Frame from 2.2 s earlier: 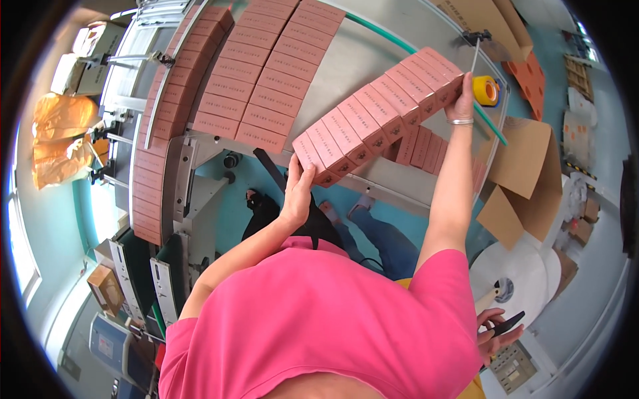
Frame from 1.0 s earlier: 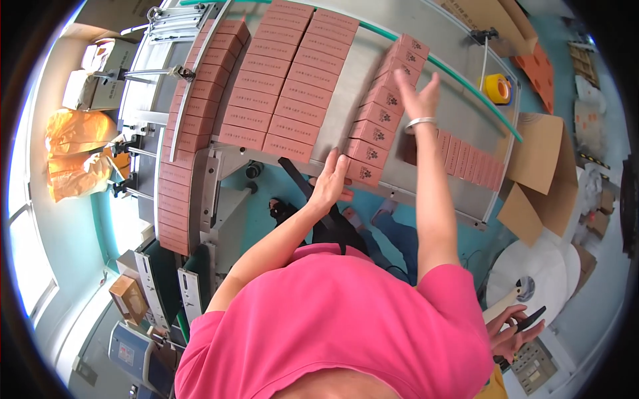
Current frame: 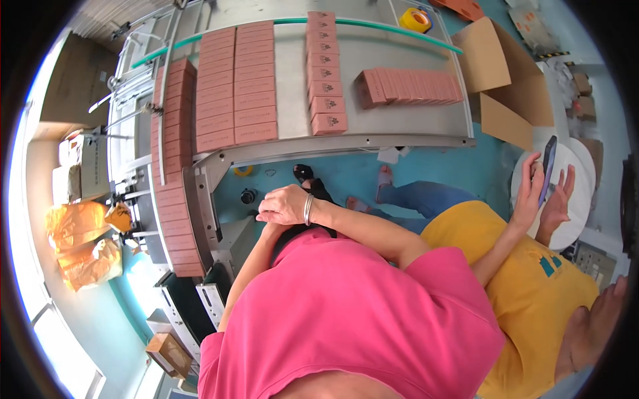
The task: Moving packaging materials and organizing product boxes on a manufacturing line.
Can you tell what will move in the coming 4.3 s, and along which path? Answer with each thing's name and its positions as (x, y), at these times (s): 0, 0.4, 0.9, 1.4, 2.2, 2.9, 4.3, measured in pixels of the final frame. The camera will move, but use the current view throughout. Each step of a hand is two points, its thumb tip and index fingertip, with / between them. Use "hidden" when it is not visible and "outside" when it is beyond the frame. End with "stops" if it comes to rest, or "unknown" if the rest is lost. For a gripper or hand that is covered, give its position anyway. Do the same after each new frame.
long row of pink product boxes: (324, 72) (324, 72) (324, 72) (324, 72) (328, 76) (328, 78) (397, 49)
left hand: (307, 206)/(306, 195) (292, 222)/(283, 216) (283, 234)/(274, 227) (278, 196)/(288, 199) (317, 123)/(331, 127) (303, 123)/(288, 127) (335, 60)/(331, 65)
right hand: (262, 217)/(269, 211) (283, 211)/(287, 204) (292, 234)/(290, 225) (276, 188)/(271, 185) (313, 28)/(319, 12) (381, 33)/(391, 31) (349, 124)/(353, 128)

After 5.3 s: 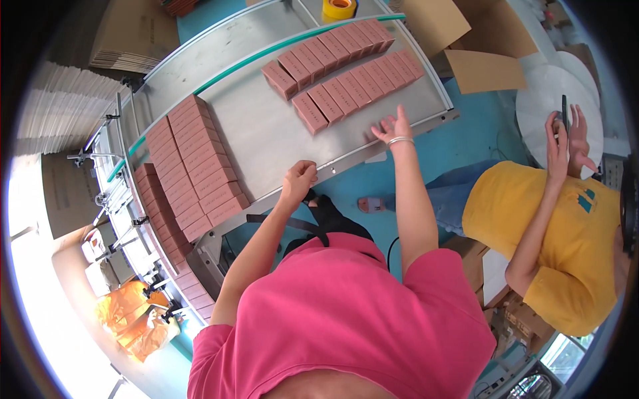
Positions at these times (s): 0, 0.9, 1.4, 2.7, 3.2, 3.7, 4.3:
left hand: (313, 167)/(315, 166) (304, 203)/(305, 201) (324, 276)/(324, 275) (351, 295)/(353, 291) (383, 305)/(383, 301) (401, 298)/(401, 294) (413, 337)/(411, 335)
right hand: (400, 105)/(395, 112) (425, 95)/(409, 97) (307, 229)/(308, 225) (314, 276)/(317, 273) (356, 310)/(356, 311) (375, 327)/(374, 323) (377, 351)/(376, 346)

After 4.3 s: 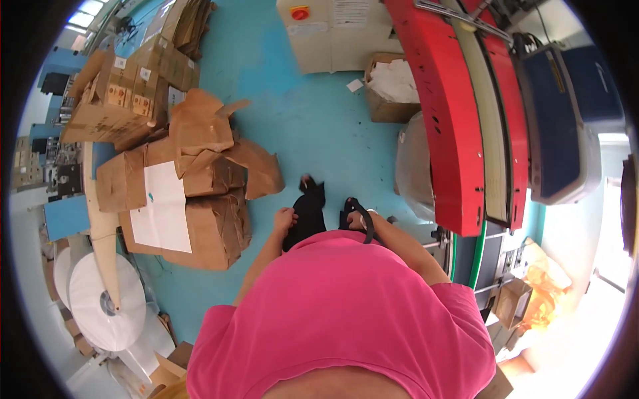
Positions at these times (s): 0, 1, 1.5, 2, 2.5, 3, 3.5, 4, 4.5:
left hand: (292, 209)/(294, 211) (265, 146)/(268, 149) (281, 132)/(284, 134) (269, 107)/(274, 108) (216, 106)/(220, 109) (220, 65)/(223, 70) (232, 32)/(233, 35) (254, 11)/(254, 14) outside
right hand: (351, 229)/(349, 224) (327, 140)/(328, 139) (346, 116)/(347, 116) (339, 93)/(339, 96) (266, 74)/(267, 75) (256, 56)/(259, 57) (255, 30)/(258, 34) (256, 14)/(260, 19) outside/(256, 4)

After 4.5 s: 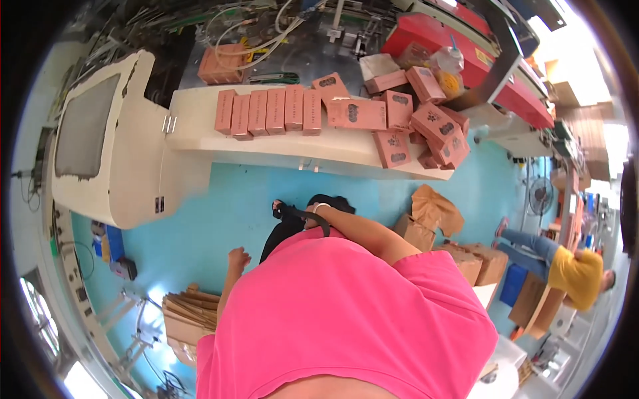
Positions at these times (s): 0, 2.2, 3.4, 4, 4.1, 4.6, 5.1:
pink product box: (356, 114) (356, 114) (259, 117) (193, 151) (190, 149) (184, 132) (170, 132)
torn pink product box: (330, 88) (330, 88) (330, 88) (331, 98) (335, 105) (343, 121) (346, 117)
left hand: (242, 246)/(244, 246) (261, 208)/(261, 211) (258, 118)/(258, 113) (190, 154)/(195, 149) (186, 149)/(189, 144) (180, 130)/(170, 133) (168, 128)/(152, 133)
right hand: (308, 230)/(305, 222) (323, 212)/(324, 213) (327, 195)/(328, 193) (329, 113)/(340, 86) (332, 115)/(350, 92) (341, 127)/(357, 113) (348, 118)/(358, 112)

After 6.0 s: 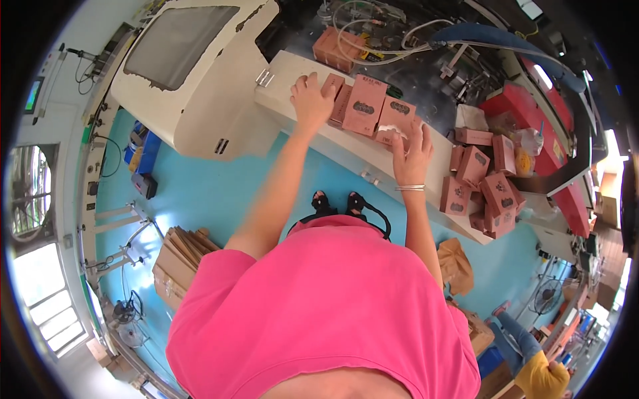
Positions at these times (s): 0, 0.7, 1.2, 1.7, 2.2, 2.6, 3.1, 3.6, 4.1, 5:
pink product box: (364, 105) (364, 105) (364, 105) (364, 105) (364, 105) (366, 105) (365, 119) (380, 121) (378, 121) (359, 103)
torn pink product box: (395, 122) (395, 122) (395, 122) (395, 122) (395, 122) (400, 122) (398, 131) (413, 135) (411, 137) (392, 116)
pink product box: hidden (299, 83) (295, 104) (310, 103) (300, 79) (329, 99) (323, 114) (349, 111) (348, 111) (325, 99)
short row of pink product boxes: (369, 117) (369, 117) (369, 117) (369, 117) (369, 117) (378, 120) (379, 131) (392, 133) (386, 135) (372, 120)
left hand: (333, 89)/(315, 74) (295, 108)/(278, 86) (301, 127)/(275, 99) (298, 125)/(290, 103) (307, 88)/(289, 76) (326, 80)/(323, 91) (350, 105)/(347, 105) (368, 109)/(360, 105) (362, 104)/(352, 103) (320, 92)/(324, 102)
right hand: (397, 138)/(414, 126) (429, 162)/(441, 154) (426, 158)/(436, 150) unknown

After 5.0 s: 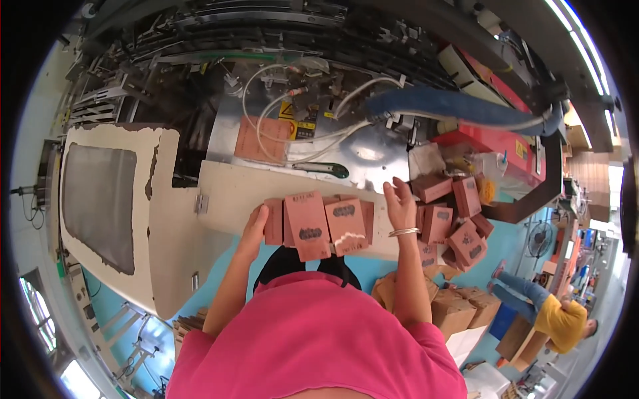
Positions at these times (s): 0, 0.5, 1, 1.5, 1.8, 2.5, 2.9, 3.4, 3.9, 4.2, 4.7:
dirty white cloth: (426, 161) (431, 156) (419, 160) (411, 162) (416, 161) (413, 165) stops
green and black utility knife: (321, 169) (321, 169) (321, 169) (321, 169) (321, 169) (321, 169) (322, 165) (448, 147) hidden hidden hidden
left hand: (263, 208)/(270, 205) (256, 208)/(270, 211) (249, 212)/(259, 215) (246, 210)/(259, 213) (245, 205)/(258, 209) (247, 198)/(263, 201) (248, 199)/(265, 201) (246, 204)/(264, 204) (245, 210)/(261, 209) stops
right hand: (387, 186)/(394, 181) (417, 158)/(430, 153) (404, 164)/(410, 161) (397, 171)/(400, 167) (399, 172)/(403, 164) (377, 183)/(377, 178) (333, 172)/(337, 155) (455, 141)/(448, 140) (461, 67)/(455, 75) (445, 72)/(451, 70) (409, 69)/(407, 59)

